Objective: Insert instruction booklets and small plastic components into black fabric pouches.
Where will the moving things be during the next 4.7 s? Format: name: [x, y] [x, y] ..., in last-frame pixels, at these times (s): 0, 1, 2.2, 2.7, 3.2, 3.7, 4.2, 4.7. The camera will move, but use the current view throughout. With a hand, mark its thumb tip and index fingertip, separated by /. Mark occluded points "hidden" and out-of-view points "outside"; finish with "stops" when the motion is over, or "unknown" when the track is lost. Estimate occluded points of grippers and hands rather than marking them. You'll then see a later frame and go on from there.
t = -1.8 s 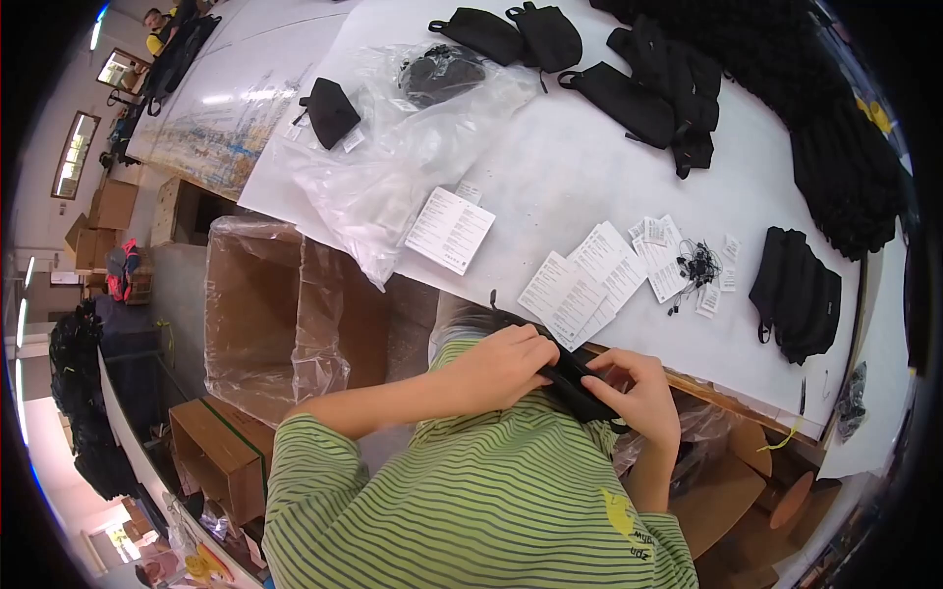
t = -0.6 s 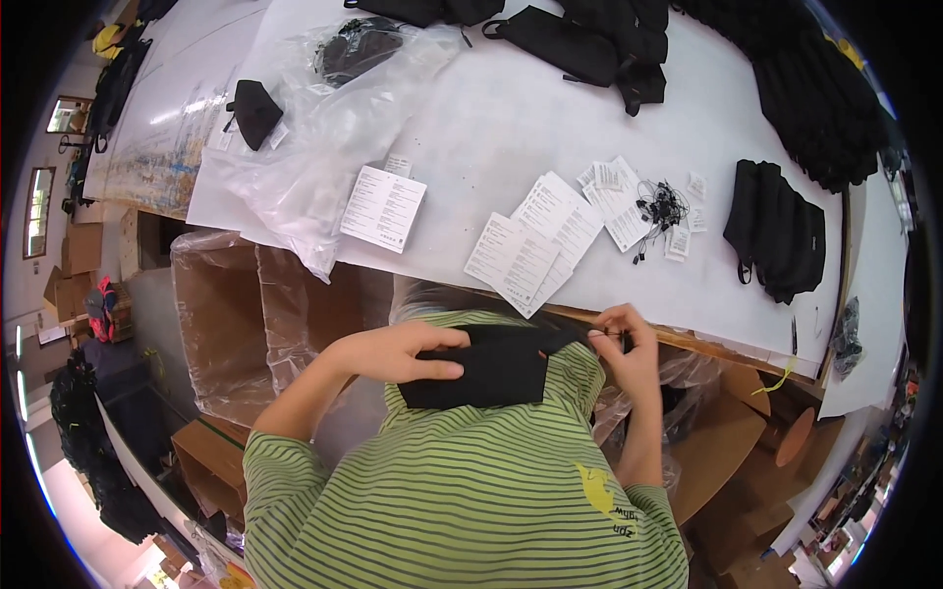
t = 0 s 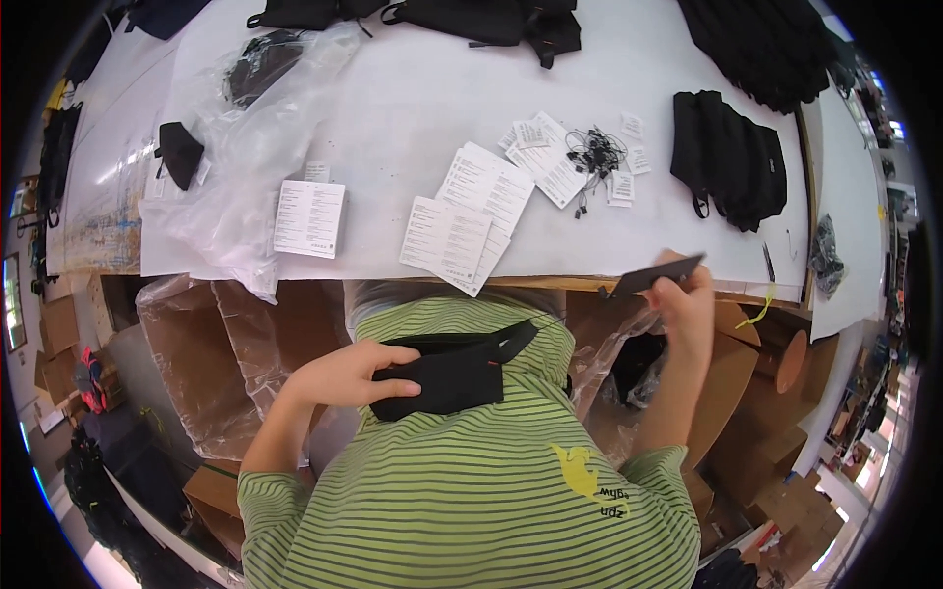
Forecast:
black zip pouch: [445, 375] [464, 365] [448, 358] [463, 318] [438, 235] [421, 225] [493, 279] [435, 234]
dark folded instruction booklet: [657, 274] [586, 195] hidden hidden hidden hidden hidden hidden
small white packet: [318, 172] [318, 172] [327, 162] [441, 290] hidden hidden hidden hidden
left hand: [421, 393]/[415, 377] [445, 382]/[436, 356] [325, 163]/[327, 154] [437, 267]/[432, 257] [390, 263]/[384, 201] [417, 235]/[418, 206] [507, 288]/[502, 257] [433, 213]/[452, 209]
right hand: [654, 282]/[650, 280] [603, 181]/[577, 184] [502, 390]/[503, 363] [509, 346]/[504, 323] [504, 312]/[492, 284] [532, 273]/[522, 266] [547, 214]/[554, 207] [489, 321]/[494, 313]

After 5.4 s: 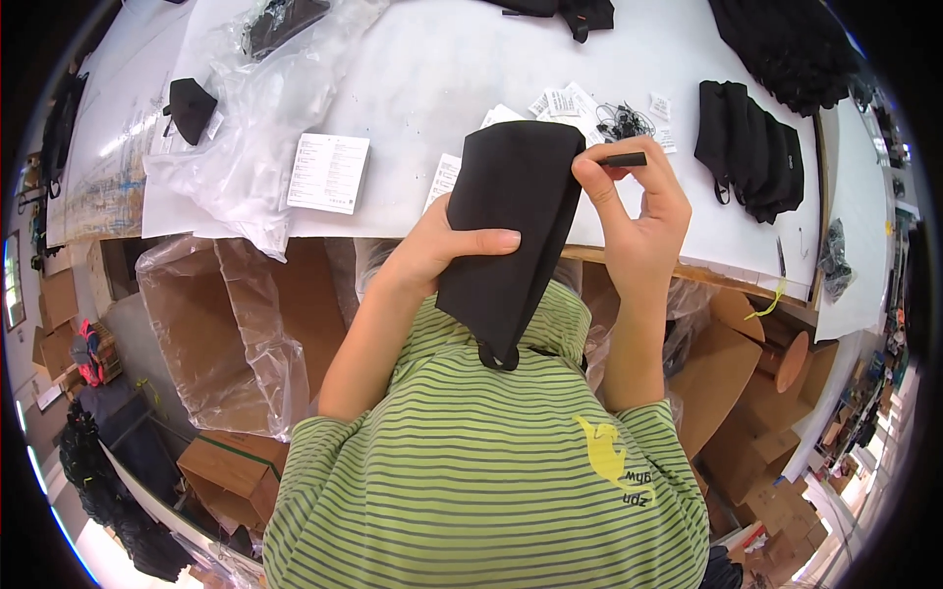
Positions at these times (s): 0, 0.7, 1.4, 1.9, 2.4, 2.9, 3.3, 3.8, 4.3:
black zip pouch: [510, 228] [455, 148] [513, 199] [838, 195] [821, 173] [787, 165] [795, 159] stops
instruction booklet with dark cover: hidden hidden hidden [474, 186] [484, 169] [478, 161] [480, 156] [492, 186] [474, 163]
left hand: [515, 232]/[520, 197] [421, 146]/[453, 135] [449, 186]/[447, 170] [483, 226]/[482, 172] [490, 203]/[484, 152] [483, 187]/[464, 134] [478, 162]/[447, 100] [495, 190]/[427, 113] [336, 173]/[294, 156]
right hand: [577, 166]/[587, 165] [495, 251]/[515, 197] [571, 220]/[578, 199] [840, 251]/[829, 240] [832, 211]/[823, 207] [805, 186]/[817, 206] [673, 145]/[676, 133] [515, 172]/[525, 133] [496, 167]/[494, 145]

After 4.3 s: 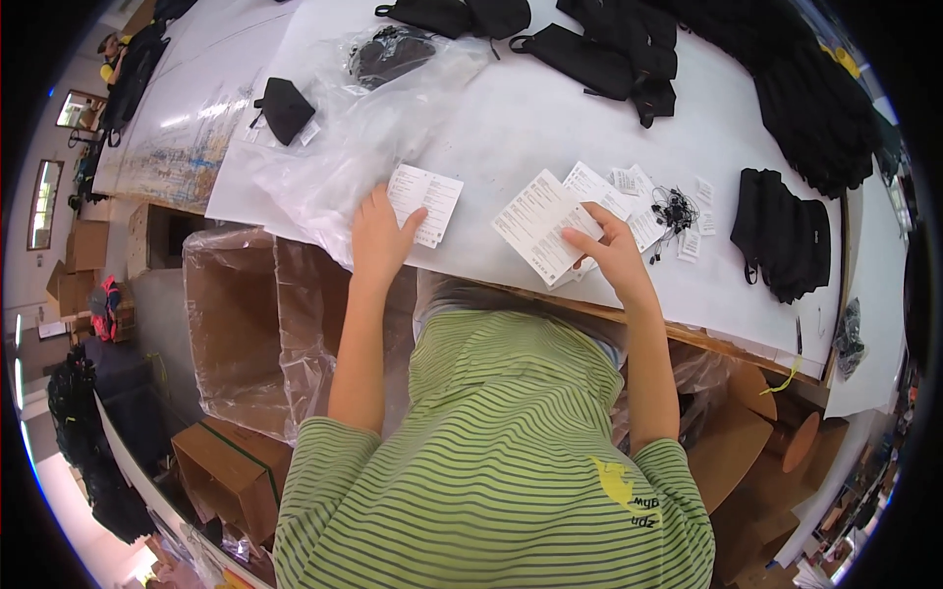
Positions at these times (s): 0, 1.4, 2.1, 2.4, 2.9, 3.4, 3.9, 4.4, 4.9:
instruction booklet with dark cover: [545, 225] [454, 191] [473, 283] [451, 175] [458, 200] [443, 235] [404, 329] [387, 293] [410, 274]
stack of white instruction booklets: [423, 205] [352, 255] [348, 262] [355, 263] [351, 267] [346, 266] [338, 271] [331, 274] [326, 280]
left hand: [418, 209]/[380, 184] [346, 263]/[348, 247] [338, 270]/[341, 254] [347, 270]/[349, 254] [340, 273]/[346, 259] [335, 273]/[340, 257] [328, 275]/[333, 260] [321, 281]/[326, 265] [315, 286]/[321, 271]
right hand: [565, 232]/[564, 213] [490, 201]/[456, 192] [499, 294]/[479, 288] [486, 184]/[454, 171] [487, 216]/[464, 200] [461, 247]/[437, 241] [431, 330]/[407, 328] [408, 312]/[380, 296] [439, 304]/[409, 285]

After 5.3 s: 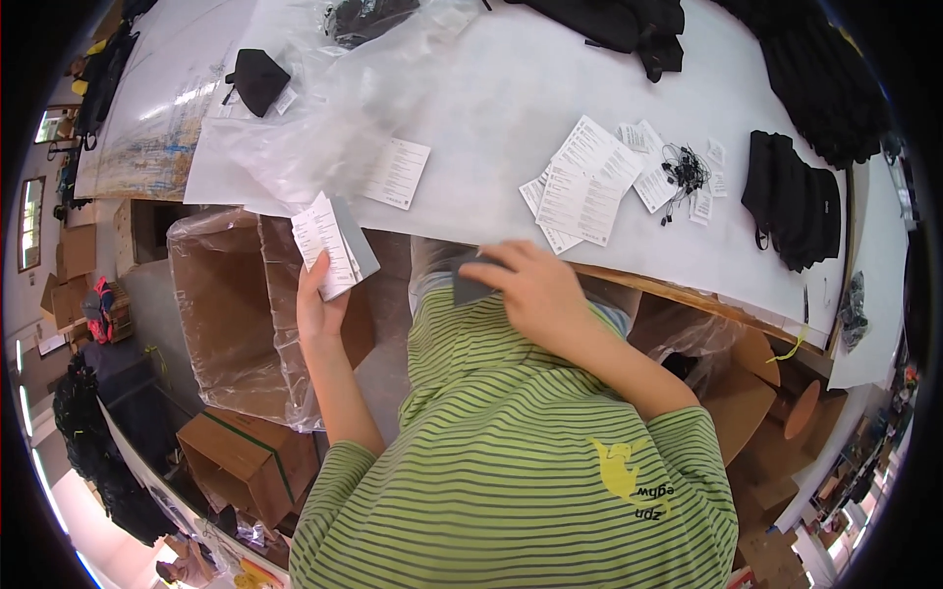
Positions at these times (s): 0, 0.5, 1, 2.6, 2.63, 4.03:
instruction booklet with dark cover: [474, 280] [588, 235] [642, 248] [560, 257] [561, 256] [584, 262]
stack of white instruction booklets: [333, 244] [413, 201] [484, 147] stops
black string tag fastener: hidden hidden hidden [746, 189] [754, 185] [628, 245]
left hand: [320, 254]/[325, 234] [415, 210]/[401, 183] [482, 158]/[445, 109] [558, 241]/[558, 242] [560, 241]/[559, 243] [583, 259]/[582, 237]
right hand: [502, 289]/[472, 270] [589, 250]/[597, 228] [652, 252]/[651, 246] [745, 205]/[751, 205] [757, 209]/[761, 209] [631, 250]/[635, 248]

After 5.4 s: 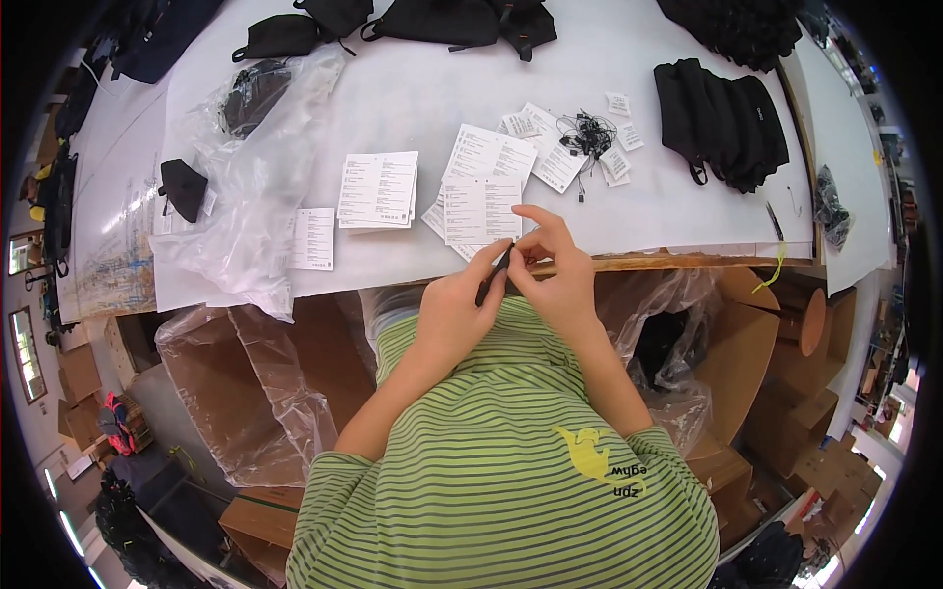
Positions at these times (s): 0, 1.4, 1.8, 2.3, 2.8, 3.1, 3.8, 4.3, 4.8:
instruction booklet with dark cover: [494, 274] [566, 283] [564, 282] [547, 279] [554, 238] [542, 222] [514, 187] [512, 198] [506, 222]
black string tag fastener: [514, 247] [537, 234] [536, 228] [534, 221] [530, 194] [509, 173] [503, 180] [497, 186] [497, 199]
black zip pouch: [340, 12] [335, 6] outside [473, 121] [449, 128] [454, 131] [459, 140] [438, 130] [436, 146]
black zip pouch with logo: [281, 37] [262, 46] [320, 4] [481, 99] stops
left hand: [503, 277]/[506, 241] [350, 20]/[305, 20] [360, 9]/[340, 1] [440, 148]/[472, 114] [494, 204]/[491, 182] [499, 193]/[485, 186] [470, 206]/[466, 197] [464, 191]/[462, 185] [491, 208]/[486, 206]
right hand: [517, 254]/[522, 209] [562, 235]/[561, 247] [557, 232]/[557, 250] [550, 230]/[545, 243] [537, 205]/[534, 210] [516, 177]/[520, 172] [489, 215]/[485, 201] [528, 192]/[527, 182] [515, 192]/[514, 194]

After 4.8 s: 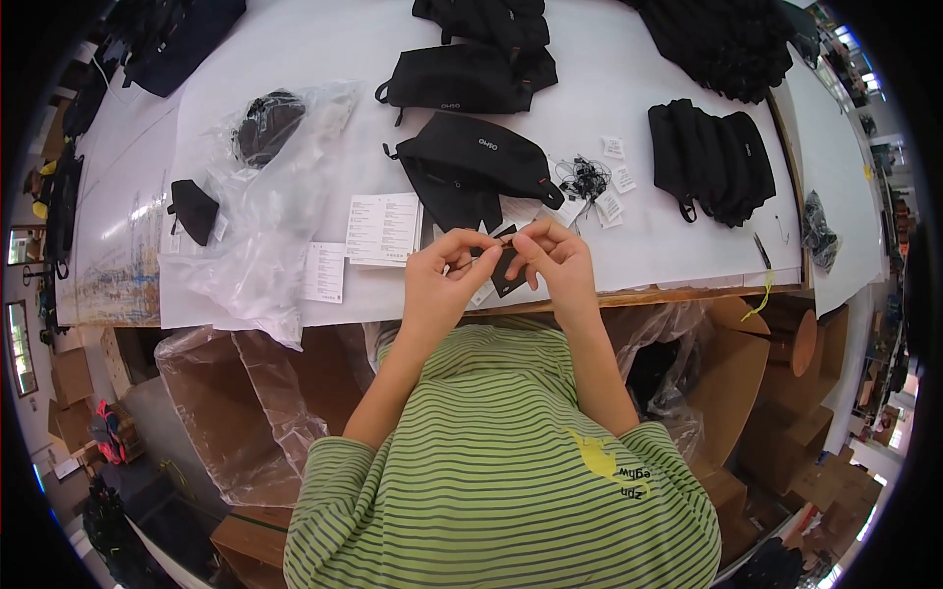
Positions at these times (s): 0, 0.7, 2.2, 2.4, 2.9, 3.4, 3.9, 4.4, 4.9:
instruction booklet with dark cover: [508, 265] hidden [545, 312] [541, 308] [538, 294] [620, 267] [571, 235] hidden hidden
black string tag fastener: [501, 243] hidden hidden hidden [506, 317] [540, 271] hidden hidden hidden
black zip pouch: [452, 202] [462, 211] [479, 249] [477, 249] [480, 235] [429, 291] [475, 322] [506, 324] [530, 315]
left hand: [495, 252]/[490, 249] [515, 292]/[511, 286] [466, 277]/[476, 252] [459, 280]/[473, 256] [469, 288]/[453, 281] [417, 312]/[405, 296] [464, 345]/[451, 325] [508, 348]/[509, 332] [604, 210]/[618, 201]
right hand: [517, 237]/[516, 238] [488, 237]/[497, 219] [520, 246]/[522, 231] [520, 252]/[520, 238] [524, 306]/[541, 239] [616, 272]/[614, 266] [574, 226]/[562, 244] [522, 330]/[544, 325] [560, 359]/[573, 341]

